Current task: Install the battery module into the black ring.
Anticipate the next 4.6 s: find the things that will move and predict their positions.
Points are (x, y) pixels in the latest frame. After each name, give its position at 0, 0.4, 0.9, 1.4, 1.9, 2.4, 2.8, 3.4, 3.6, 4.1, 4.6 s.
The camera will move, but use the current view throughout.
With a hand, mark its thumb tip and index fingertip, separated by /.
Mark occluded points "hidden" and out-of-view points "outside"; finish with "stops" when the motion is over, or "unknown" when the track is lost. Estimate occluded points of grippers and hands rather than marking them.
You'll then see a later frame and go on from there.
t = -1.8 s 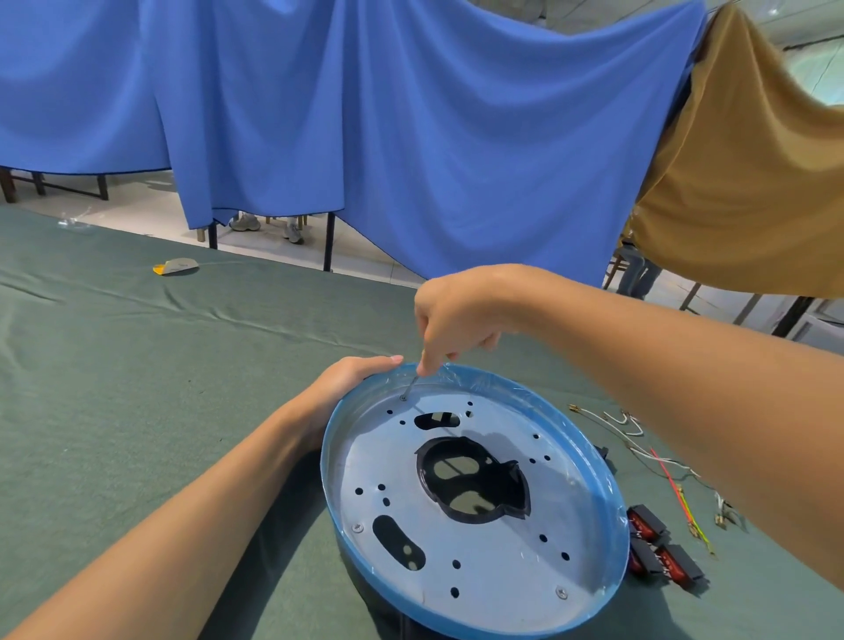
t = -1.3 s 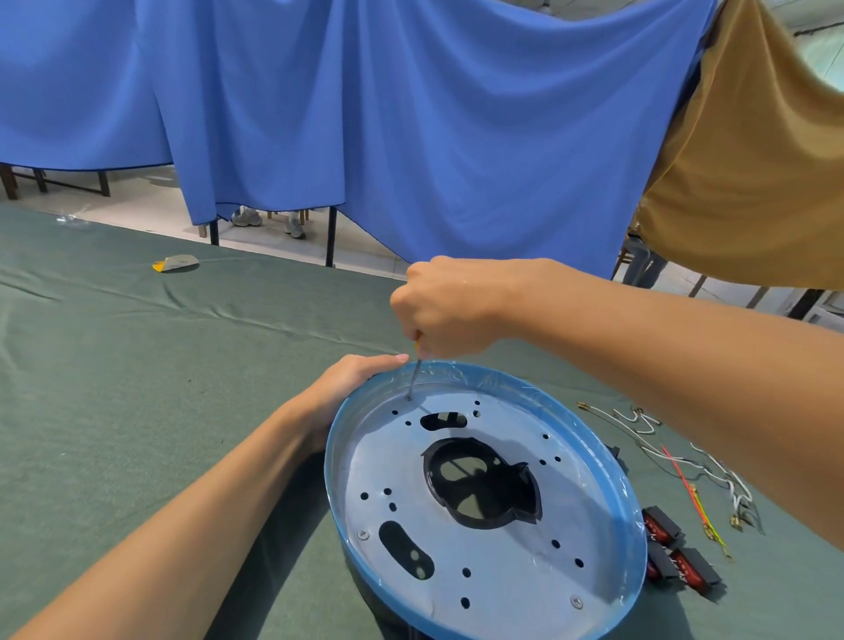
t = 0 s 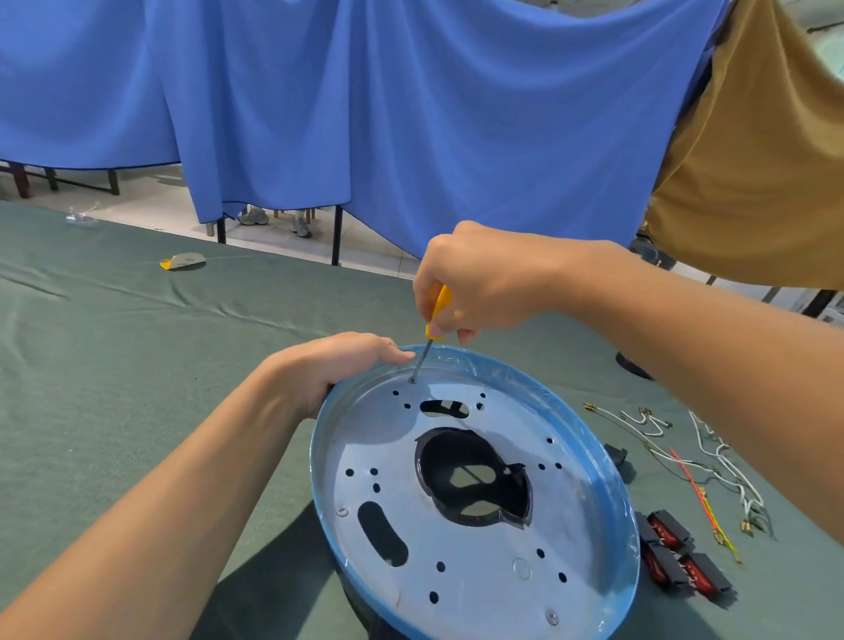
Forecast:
round blue metal housing with black ring: (475, 496) (474, 500) (478, 502) (468, 501) (473, 441) (487, 311) (491, 321) (449, 390) (450, 396) (445, 389) (407, 378)
yellow-handled screwdriver: (435, 321) (425, 319) (418, 324) (559, 336) (613, 371) (613, 377) (563, 408) (573, 474) (562, 459) stops
left hand: (410, 358)/(410, 372) (415, 352)/(409, 378) (413, 351)/(422, 390) (395, 395)/(390, 412) (403, 336)/(404, 355) (422, 259)/(424, 240) (427, 340)/(457, 330) (408, 403)/(414, 398) (428, 488)/(420, 416) (462, 430)/(442, 411) (500, 402)/(468, 408)
right hand: (429, 324)/(434, 328) (422, 317)/(421, 331) (403, 294)/(408, 303) (561, 319)/(555, 338) (612, 365)/(605, 363) (619, 375)/(613, 374) (557, 403)/(567, 413) (557, 444)/(553, 426) (553, 393)/(540, 395) (516, 383)/(532, 382) (557, 395)/(545, 400)

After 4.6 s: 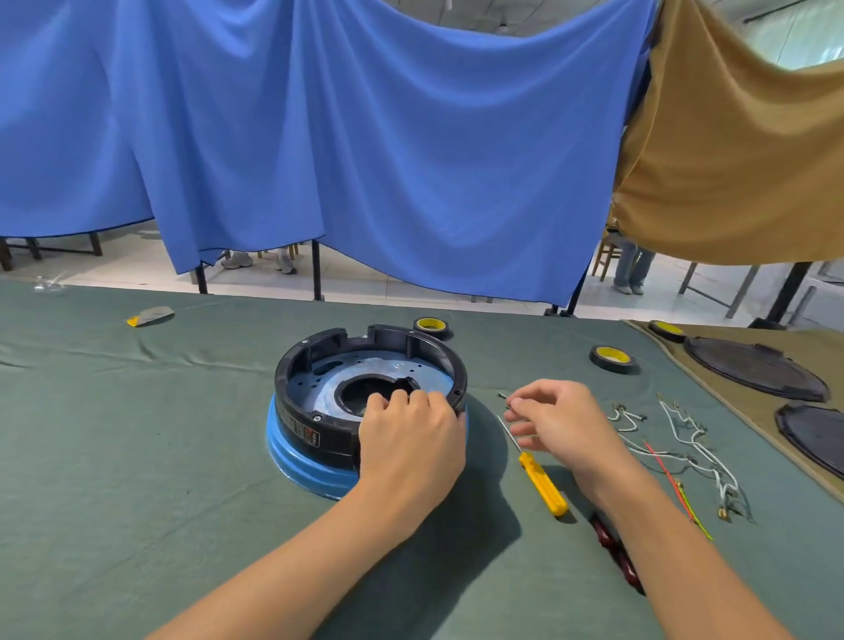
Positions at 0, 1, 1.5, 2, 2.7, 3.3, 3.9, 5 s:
round blue metal housing with black ring: (367, 406) (363, 386) stops
long silver screw: (504, 396) (502, 394) (502, 398) (502, 398) (502, 398) (502, 398) (510, 413) (458, 391)
small metal nut: hidden hidden (509, 401) (445, 390) hidden hidden hidden hidden
left hand: (462, 418)/(431, 428) (423, 398)/(408, 409) (424, 401)/(408, 406) (421, 401)/(405, 406) (420, 402)/(407, 401) (420, 407)/(410, 374) (416, 408)/(420, 394) (414, 408)/(414, 390)
right hand: (518, 404)/(506, 411) (517, 403)/(507, 403) (512, 396)/(508, 394) (450, 379)/(441, 374) (443, 378)/(421, 368) (498, 357)/(477, 346) (518, 410)/(516, 414) (457, 376)/(462, 383)

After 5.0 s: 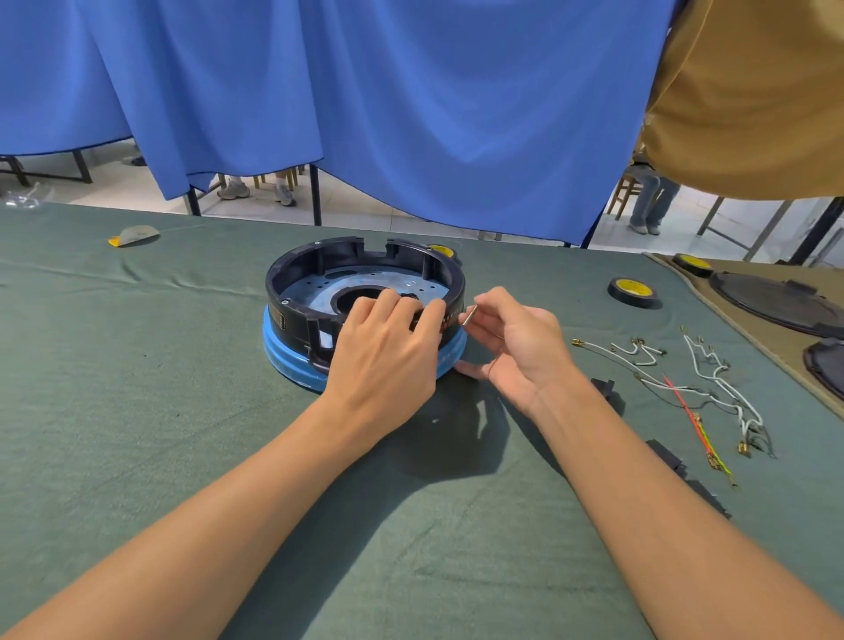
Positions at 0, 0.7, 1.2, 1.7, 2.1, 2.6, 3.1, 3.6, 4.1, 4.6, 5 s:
round blue metal housing with black ring: (364, 309) (361, 297) (404, 209) (433, 278) (468, 424) (457, 421) stops
long silver screw: (468, 315) (493, 281) (554, 219) (593, 132) (499, 225) (381, 311) (353, 315) (343, 322) (338, 326) (332, 325) (326, 324)
left hand: (419, 334)/(420, 316) (417, 356)/(399, 276) (451, 246)/(382, 157) (357, 86)/(353, 163) (373, 242)/(392, 296) (366, 298)/(385, 356) stops
right hand: (467, 301)/(473, 308) (486, 270)/(500, 282) (542, 211)/(537, 198) (567, 131)/(560, 122) (486, 207)/(479, 206) (390, 296)/(398, 297) (380, 297)/(371, 304) (369, 315)/(359, 309) (361, 316)/(375, 329) (370, 317)/(364, 324) (355, 304)/(381, 322)

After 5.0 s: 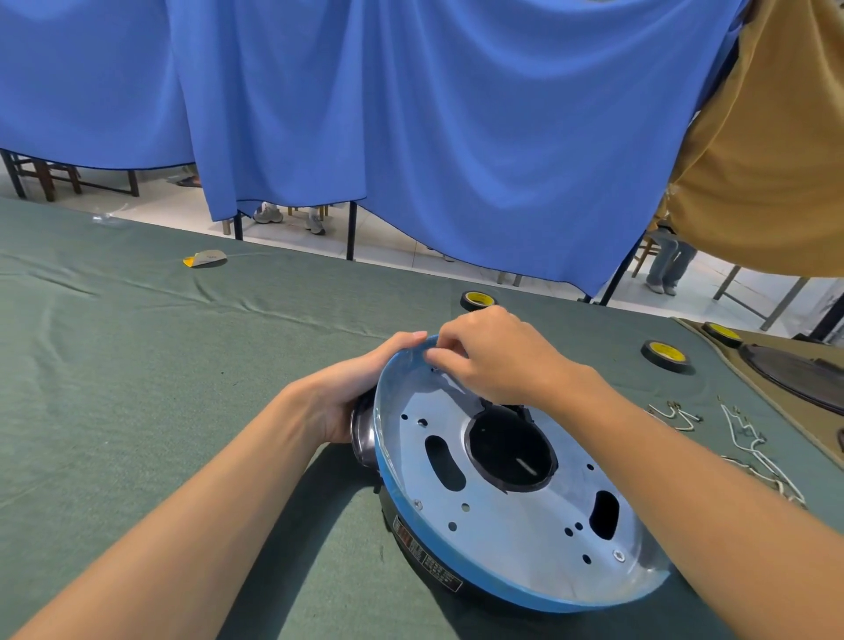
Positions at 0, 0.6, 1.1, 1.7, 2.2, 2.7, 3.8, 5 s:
round blue metal housing with black ring: (517, 472) (512, 475) (507, 478) (526, 486) (530, 487) (522, 495) (526, 506) (526, 506)
yellow-handled screwdriver: hidden (604, 473) (600, 336) (499, 310) (486, 312) (462, 318) (455, 332) (448, 331)
long silver screw: (433, 368) (457, 394) stops
right hand: (425, 346)/(444, 364) (569, 427)/(578, 431) (600, 335)/(586, 330) (483, 283)/(495, 267) (470, 287)/(475, 269) (441, 298)/(444, 278) (441, 299)/(460, 300) (432, 298)/(449, 293)

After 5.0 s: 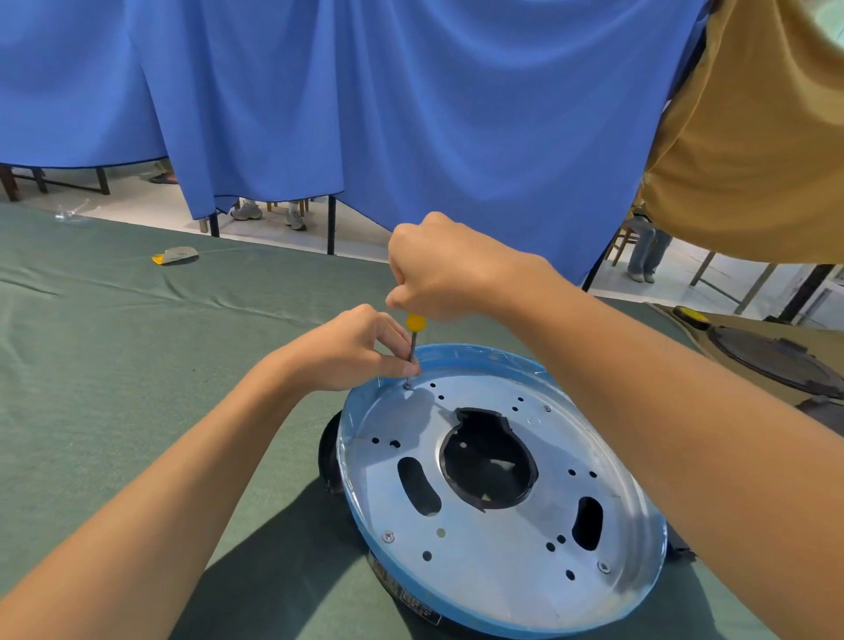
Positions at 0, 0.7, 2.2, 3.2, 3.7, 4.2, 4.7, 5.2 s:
left hand: (418, 373)/(412, 379) (423, 370)/(410, 369) (422, 373)/(412, 372) (425, 368)/(413, 366) (426, 362)/(419, 357) (426, 361)/(421, 355) (425, 356)/(428, 353) (423, 359)/(423, 366)
right hand: (402, 288)/(417, 282) (401, 276)/(429, 279) (388, 282)/(424, 281) (392, 282)/(430, 284) (406, 273)/(440, 284) (386, 279)/(423, 286) (391, 294)/(418, 291) (386, 306)/(414, 302)

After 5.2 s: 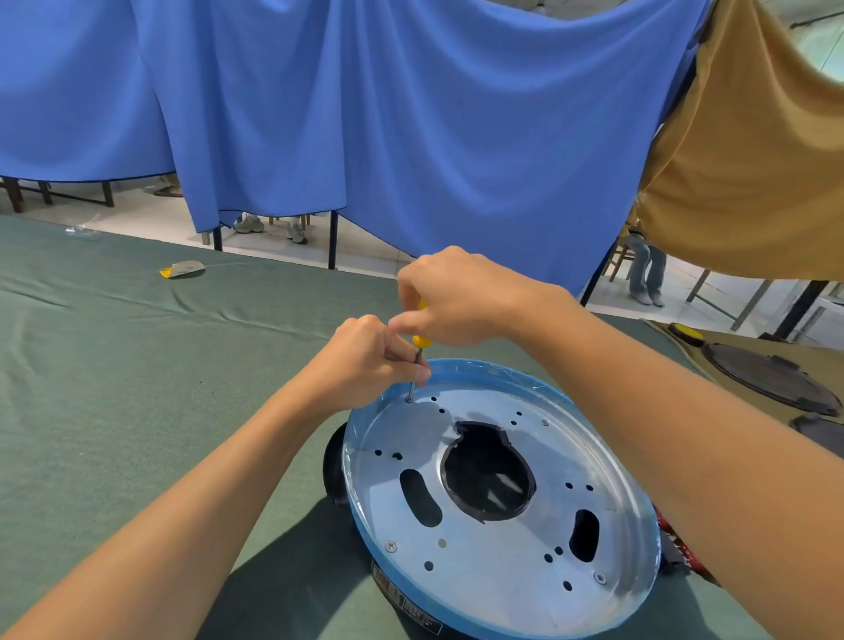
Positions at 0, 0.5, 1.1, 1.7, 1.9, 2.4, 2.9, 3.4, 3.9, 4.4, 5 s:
yellow-handled screwdriver: (421, 337) (417, 334) (425, 331) (423, 337) (423, 333) (419, 338) (424, 344) (422, 347) (418, 355) (434, 341) (428, 343)
right hand: (390, 321)/(416, 318) (400, 321)/(405, 317) (408, 309)/(425, 315) (400, 304)/(436, 307) (399, 327)/(417, 321) (405, 331)/(413, 328) (406, 327)/(431, 328) (416, 327)/(426, 340) (413, 344)/(430, 332) (419, 329)/(446, 334) (415, 330)/(441, 330)

